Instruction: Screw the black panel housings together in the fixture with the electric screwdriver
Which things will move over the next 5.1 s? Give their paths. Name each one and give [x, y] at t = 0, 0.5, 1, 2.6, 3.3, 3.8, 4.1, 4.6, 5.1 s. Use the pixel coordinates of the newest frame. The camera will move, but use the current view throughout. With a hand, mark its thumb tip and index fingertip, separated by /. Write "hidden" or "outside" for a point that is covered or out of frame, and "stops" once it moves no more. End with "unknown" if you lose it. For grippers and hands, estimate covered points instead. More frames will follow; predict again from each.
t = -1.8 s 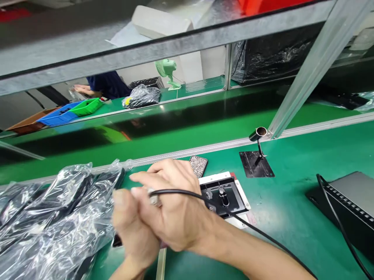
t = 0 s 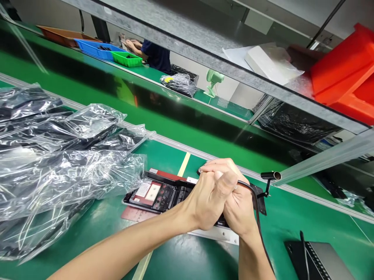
yellow-handled corded electric tool: hidden hidden hidden [231, 189] [226, 185] [226, 184] [227, 183] [226, 183] [223, 184]
left hand: [237, 172]/[244, 197] [233, 171]/[219, 199] [236, 172]/[219, 197] [229, 176]/[239, 191] [214, 167]/[228, 187] [216, 164]/[220, 187] [218, 164]/[220, 186] [217, 165]/[215, 187] [212, 167]/[207, 186]
right hand: [215, 175]/[203, 170] [214, 178]/[206, 168] [215, 179]/[206, 171] [216, 176]/[204, 179] [215, 172]/[203, 179] [218, 172]/[205, 178] [216, 173]/[206, 178] [217, 173]/[206, 179] [213, 174]/[203, 179]

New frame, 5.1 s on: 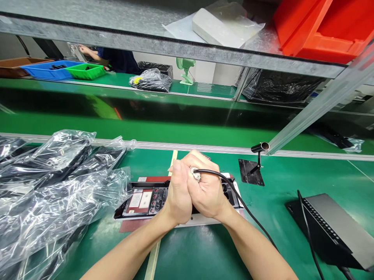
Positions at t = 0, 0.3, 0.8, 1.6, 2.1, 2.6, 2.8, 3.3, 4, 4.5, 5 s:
left hand: [178, 161]/[183, 181] [178, 162]/[184, 182] [178, 162]/[189, 183] [179, 162]/[187, 182] [178, 160]/[193, 182] [177, 162]/[191, 183] [177, 161]/[192, 181] [179, 162]/[184, 184] [179, 163]/[195, 183] [179, 162]/[189, 184] [181, 162]/[191, 184]

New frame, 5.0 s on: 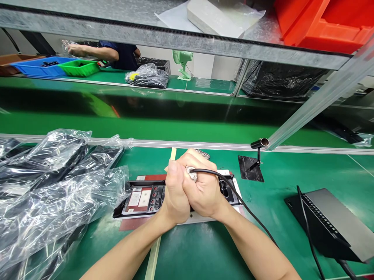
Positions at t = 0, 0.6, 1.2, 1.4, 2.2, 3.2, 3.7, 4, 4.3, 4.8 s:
left hand: [177, 161]/[189, 183] [176, 160]/[192, 182] [175, 160]/[192, 183] [176, 160]/[195, 183] [177, 163]/[194, 183] [178, 164]/[190, 184] [177, 163]/[191, 185] [176, 163]/[193, 184] [178, 162]/[195, 182] [181, 166]/[199, 184]

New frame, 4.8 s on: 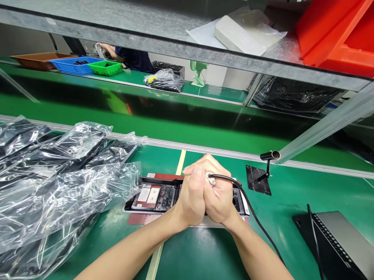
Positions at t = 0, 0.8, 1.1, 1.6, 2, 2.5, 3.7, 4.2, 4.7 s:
yellow-handled corded electric tool: [210, 180] [197, 190] [195, 191] [190, 194] stops
left hand: [202, 169]/[213, 188] [178, 173]/[179, 184] [177, 183]/[174, 192] [182, 190]/[176, 196] [186, 194]/[176, 197] stops
right hand: [198, 172]/[186, 180] [199, 169]/[189, 184] [200, 167]/[200, 188] [200, 168]/[198, 190] [200, 170]/[199, 191] [199, 171]/[199, 193] stops

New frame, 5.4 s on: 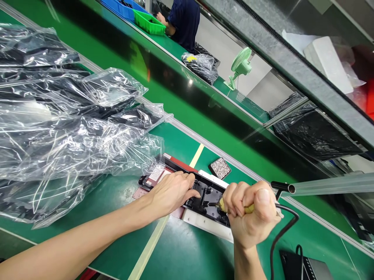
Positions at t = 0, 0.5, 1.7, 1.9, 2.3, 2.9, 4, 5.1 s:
yellow-handled corded electric tool: [238, 207] [238, 207] [240, 204] [239, 204] [238, 204] [239, 204] [240, 206] [249, 191]
right hand: [257, 185]/[249, 208] [256, 185]/[249, 209] [263, 181]/[255, 205] [260, 180]/[254, 206] [258, 182]/[254, 207] [259, 182]/[255, 208] [260, 199]/[257, 219] [272, 172]/[264, 192]

